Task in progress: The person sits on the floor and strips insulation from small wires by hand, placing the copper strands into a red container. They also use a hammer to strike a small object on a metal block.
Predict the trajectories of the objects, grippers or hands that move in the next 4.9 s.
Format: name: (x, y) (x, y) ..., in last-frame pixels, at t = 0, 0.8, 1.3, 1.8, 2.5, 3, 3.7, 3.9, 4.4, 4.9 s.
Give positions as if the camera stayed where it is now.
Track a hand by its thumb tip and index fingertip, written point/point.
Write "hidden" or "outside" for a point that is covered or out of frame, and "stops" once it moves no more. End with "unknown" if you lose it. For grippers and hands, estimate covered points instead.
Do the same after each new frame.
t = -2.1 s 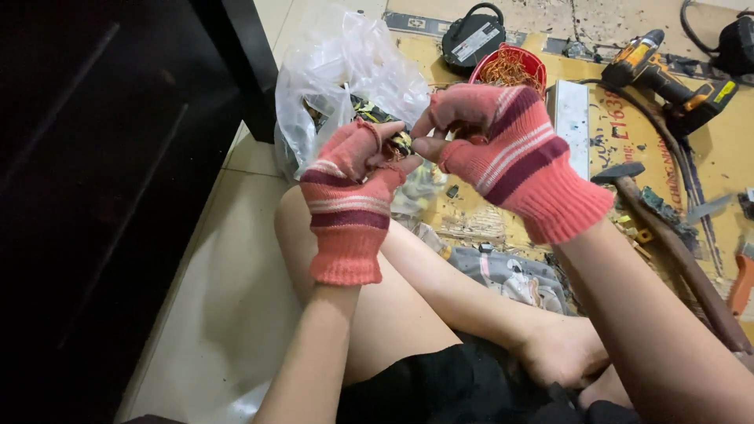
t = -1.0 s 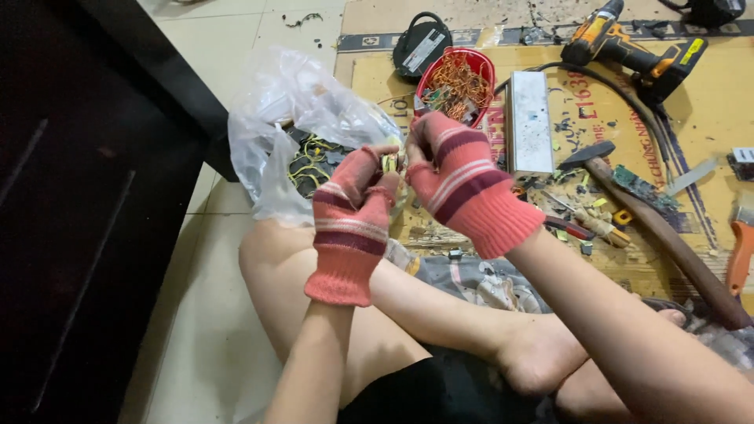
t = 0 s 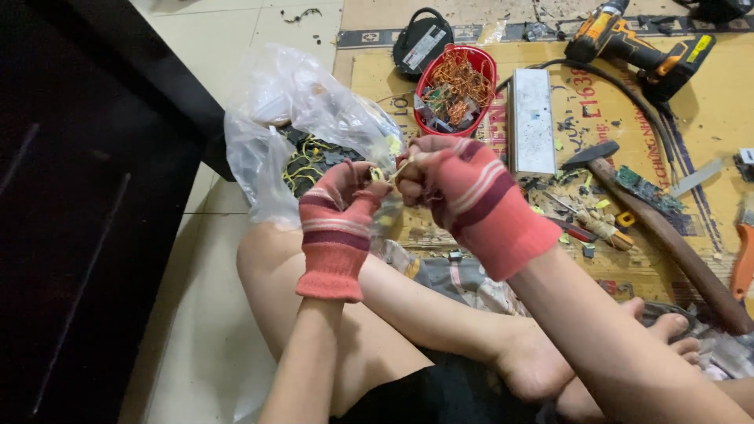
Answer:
small copper coil with yellow tape: (379, 175) (288, 219) (314, 205) (357, 175) (383, 168) (388, 177) (399, 181) (407, 183) (406, 191) (396, 184)
left hand: (383, 182)/(374, 166) (282, 217)/(286, 207) (324, 223)/(312, 191) (361, 184)/(355, 159) (386, 179)/(381, 153) (407, 192)/(388, 167) (411, 197)/(396, 168) (405, 204)/(393, 163) (390, 203)/(399, 186) (379, 189)/(381, 188)
right hand: (418, 156)/(407, 145) (305, 169)/(306, 175) (331, 169)/(321, 161) (380, 201)/(375, 202) (405, 184)/(404, 194) (408, 194)/(421, 211) (424, 164)/(408, 176) (420, 169)/(407, 169) (411, 180)/(398, 186) (396, 188)/(387, 198)

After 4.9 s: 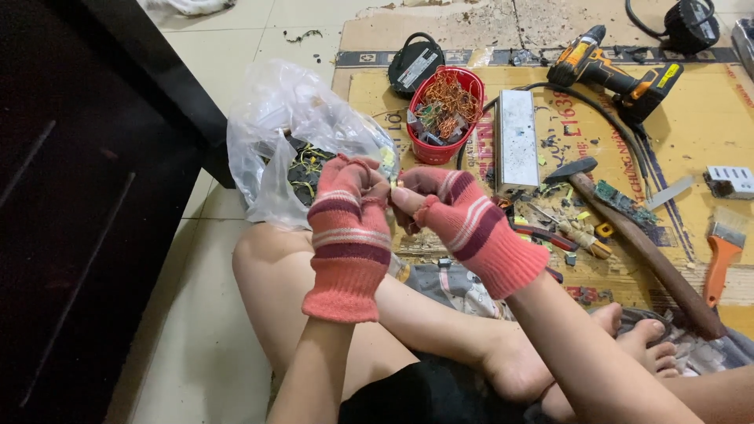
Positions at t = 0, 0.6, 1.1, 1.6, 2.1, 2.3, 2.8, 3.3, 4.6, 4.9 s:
small copper coil with yellow tape: (396, 186) (411, 190) (414, 176) (421, 173) (409, 179) (399, 179) (409, 191) (400, 177) (392, 191) (392, 188)
left hand: (380, 190)/(382, 189) (397, 171)/(397, 175) (407, 189)/(410, 161) (420, 183)/(422, 155) (407, 187)/(410, 168) (404, 189)/(402, 165) (407, 198)/(415, 179) (406, 189)/(406, 164) (385, 210)/(394, 178) (392, 207)/(390, 181)
right hand: (396, 189)/(387, 200) (425, 174)/(406, 205) (428, 148)/(405, 206) (448, 180)/(440, 190) (419, 180)/(419, 212) (419, 166)/(417, 174) (429, 168)/(423, 177) (441, 174)/(440, 157) (436, 177)/(430, 181) (448, 182)/(439, 162)

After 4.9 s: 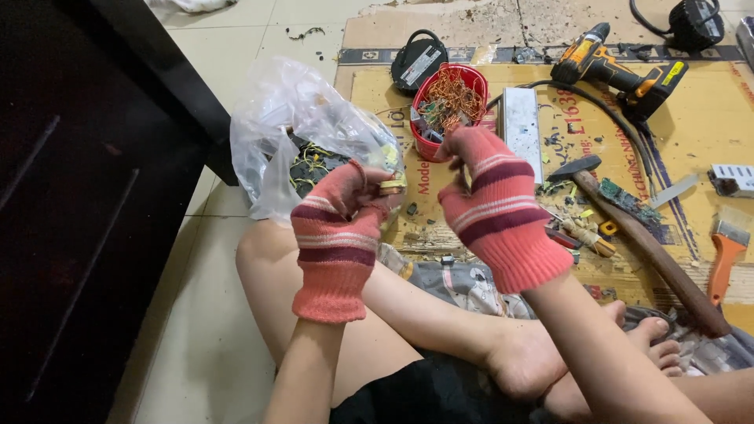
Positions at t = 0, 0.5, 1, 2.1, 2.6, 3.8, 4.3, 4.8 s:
left hand: (393, 204)/(391, 178) (410, 201)/(400, 175) (409, 205)/(393, 180) (398, 195)/(381, 171) (406, 198)/(411, 168) (388, 184)/(399, 168) (395, 189)/(405, 178) (387, 203)/(400, 175)
right hand: (450, 179)/(440, 159) (419, 188)/(411, 183) (414, 190)/(412, 184) (414, 192)/(414, 174) (409, 184)/(411, 167) (423, 175)/(421, 173) (424, 196)/(424, 206) (419, 198)/(421, 197)

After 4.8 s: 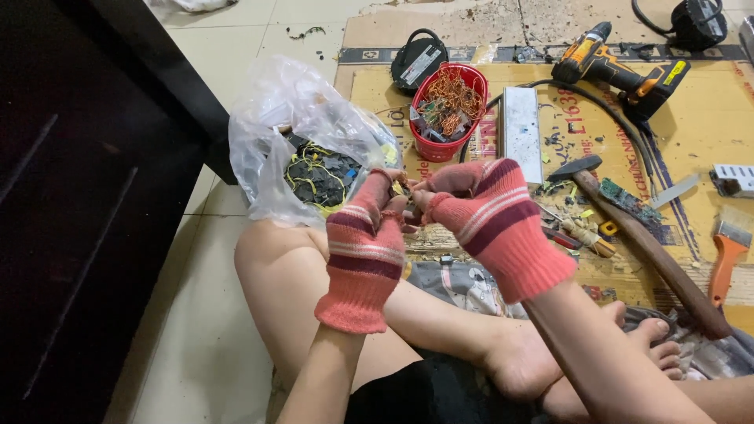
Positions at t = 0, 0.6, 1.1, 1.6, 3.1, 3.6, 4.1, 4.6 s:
small copper coil with yellow tape: (399, 188) (395, 183) (396, 195) (387, 192) (399, 197) (396, 197) (391, 196) (385, 199)
left hand: (386, 202)/(399, 174) (389, 191)/(397, 172) (405, 209)/(410, 179) (388, 204)/(395, 174) (397, 202)/(408, 175) (406, 210)/(405, 178) (397, 218)/(399, 182) (401, 211)/(385, 175)
right hand: (418, 198)/(420, 197) (416, 195)/(411, 205) (417, 207)/(422, 224) (413, 199)/(405, 213) (410, 207)/(418, 192) (411, 218)/(411, 186) (406, 215)/(405, 188) (397, 209)/(400, 203)

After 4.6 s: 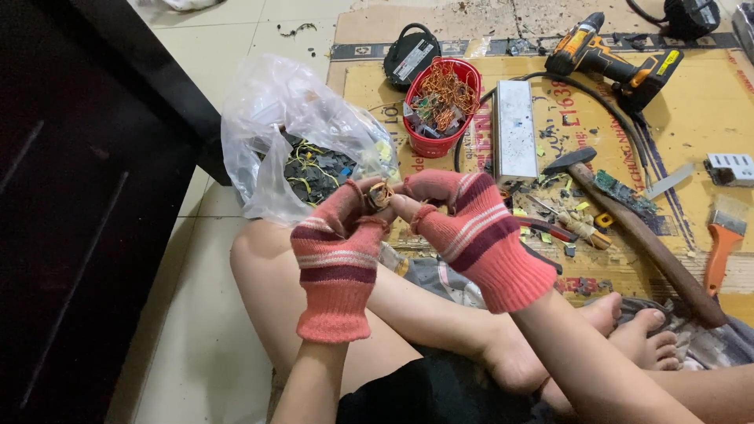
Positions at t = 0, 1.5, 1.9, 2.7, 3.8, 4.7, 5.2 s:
small copper coil with yellow tape: (378, 196) (390, 192) (389, 191) (391, 186) (397, 191) (388, 192) (383, 195)
left hand: (395, 207)/(379, 171) (396, 210)/(388, 171) (385, 217)/(395, 167) (384, 201)/(389, 175) (403, 185)/(400, 168) (363, 175)/(383, 191) (359, 167)/(388, 190)
right hand: (390, 205)/(394, 199) (399, 205)/(401, 190) (404, 195)/(412, 187) (392, 202)/(401, 195) (408, 186)/(418, 196) (421, 172)/(413, 174) (397, 189)/(409, 193)

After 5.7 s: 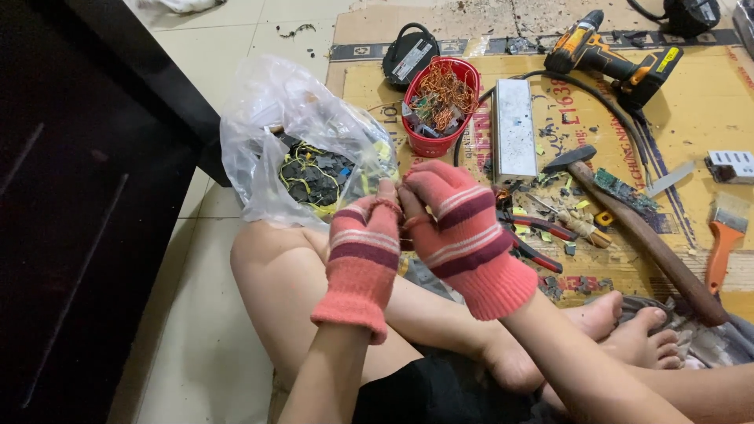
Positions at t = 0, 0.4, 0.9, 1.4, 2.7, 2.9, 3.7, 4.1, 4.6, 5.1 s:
small copper coil with yellow tape: (397, 193) (404, 194) (491, 165) (533, 144) (519, 147) (528, 152) stops
hammer with wooden handle: (634, 226) (634, 226) (609, 208) (601, 216) (574, 175) (567, 174) (569, 189) (564, 199) (573, 198) (570, 199)
left hand: (385, 185)/(404, 211) (390, 185)/(392, 194) (501, 171)/(492, 164) (535, 154)/(535, 136) (517, 159)/(500, 142) (509, 169)/(484, 157) (471, 234)/(469, 232) stops
right hand: (398, 190)/(403, 198) (407, 196)/(406, 201) (578, 235)/(587, 232) (585, 229)/(583, 227) (565, 201)/(581, 179) (555, 207)/(571, 176) (560, 220)/(576, 186) (556, 235)/(573, 201) (563, 229)/(578, 194) (558, 228)/(577, 195)

